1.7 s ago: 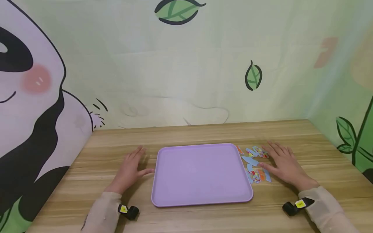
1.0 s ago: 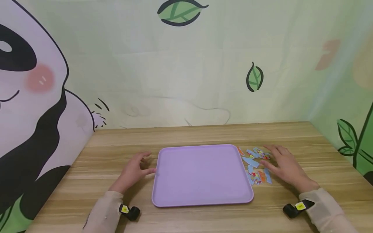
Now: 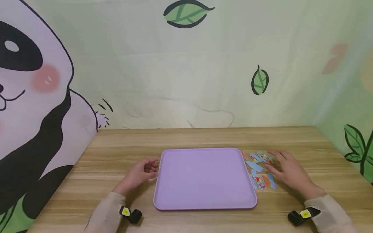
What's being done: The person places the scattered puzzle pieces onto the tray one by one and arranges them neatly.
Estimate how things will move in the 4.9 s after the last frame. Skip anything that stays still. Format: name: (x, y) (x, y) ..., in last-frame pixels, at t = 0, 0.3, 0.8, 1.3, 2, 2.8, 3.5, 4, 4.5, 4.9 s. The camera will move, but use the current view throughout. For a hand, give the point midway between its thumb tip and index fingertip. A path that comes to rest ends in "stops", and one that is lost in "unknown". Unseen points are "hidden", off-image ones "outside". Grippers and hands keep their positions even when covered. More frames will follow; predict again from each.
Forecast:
multicolored patterned puzzle piece: (266, 157) (266, 157) (266, 157) (266, 157) (264, 156) (265, 156) (266, 158) (268, 152) (263, 150) (254, 149)
right hand: (258, 155) (259, 155) (259, 154) (254, 153) (252, 153) (253, 154) (255, 154) (257, 150) (252, 149) (244, 148)

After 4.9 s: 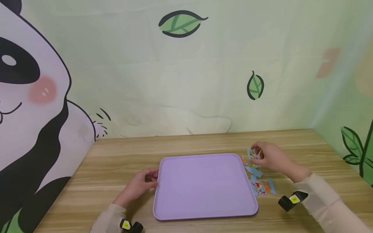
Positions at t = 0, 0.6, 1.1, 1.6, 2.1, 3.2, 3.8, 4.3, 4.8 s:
multicolored patterned puzzle piece: (252, 154) (233, 159) (219, 163) (209, 169) (199, 173) (195, 175) (196, 180) stops
right hand: (243, 153) (225, 158) (213, 162) (203, 167) (194, 170) (190, 171) (200, 165) (213, 161) (224, 161)

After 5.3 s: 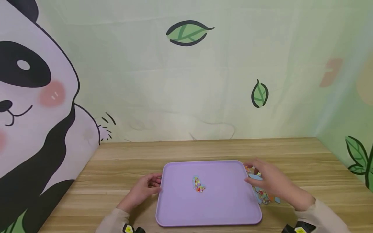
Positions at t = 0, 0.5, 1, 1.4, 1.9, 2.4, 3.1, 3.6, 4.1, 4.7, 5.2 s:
light blue strip puzzle piece: (277, 200) (277, 200) (277, 200) (277, 200) (276, 192) (275, 193) (277, 193) (275, 189) (265, 184) (248, 182) (231, 181)
right hand: (237, 168) (249, 174) (257, 179) (262, 184) (264, 187) (266, 189) (267, 189) (265, 185) (256, 181) (240, 177) (226, 176)

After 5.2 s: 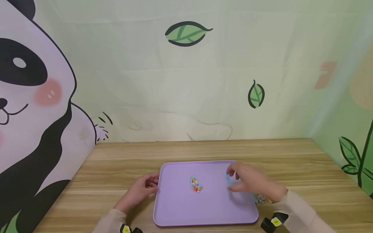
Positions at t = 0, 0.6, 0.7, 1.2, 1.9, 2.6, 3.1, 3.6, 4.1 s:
light blue strip puzzle piece: (228, 181) (209, 182) (207, 182) (194, 183) (186, 186) stops
right hand: (223, 176) (207, 178) (204, 178) (193, 179) (183, 181) (182, 182) (182, 181) (184, 176) (190, 172)

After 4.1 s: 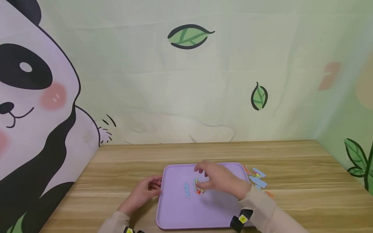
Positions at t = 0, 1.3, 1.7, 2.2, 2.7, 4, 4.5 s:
right hand: (193, 174) (221, 172) (230, 175) (242, 178) (251, 182) (258, 191) (259, 191)

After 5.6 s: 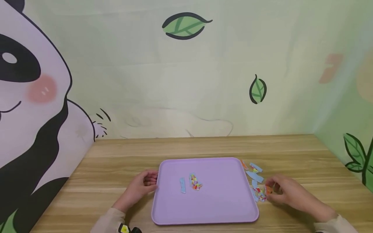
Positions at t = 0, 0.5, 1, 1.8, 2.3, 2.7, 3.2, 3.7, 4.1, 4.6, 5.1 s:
small orange puzzle piece: (269, 190) (265, 188) (253, 184) (228, 182) (214, 183) (208, 184) stops
right hand: (257, 186) (254, 184) (244, 179) (222, 176) (208, 178) (204, 179) (202, 179) (212, 173) (222, 169) (230, 165) (239, 161)

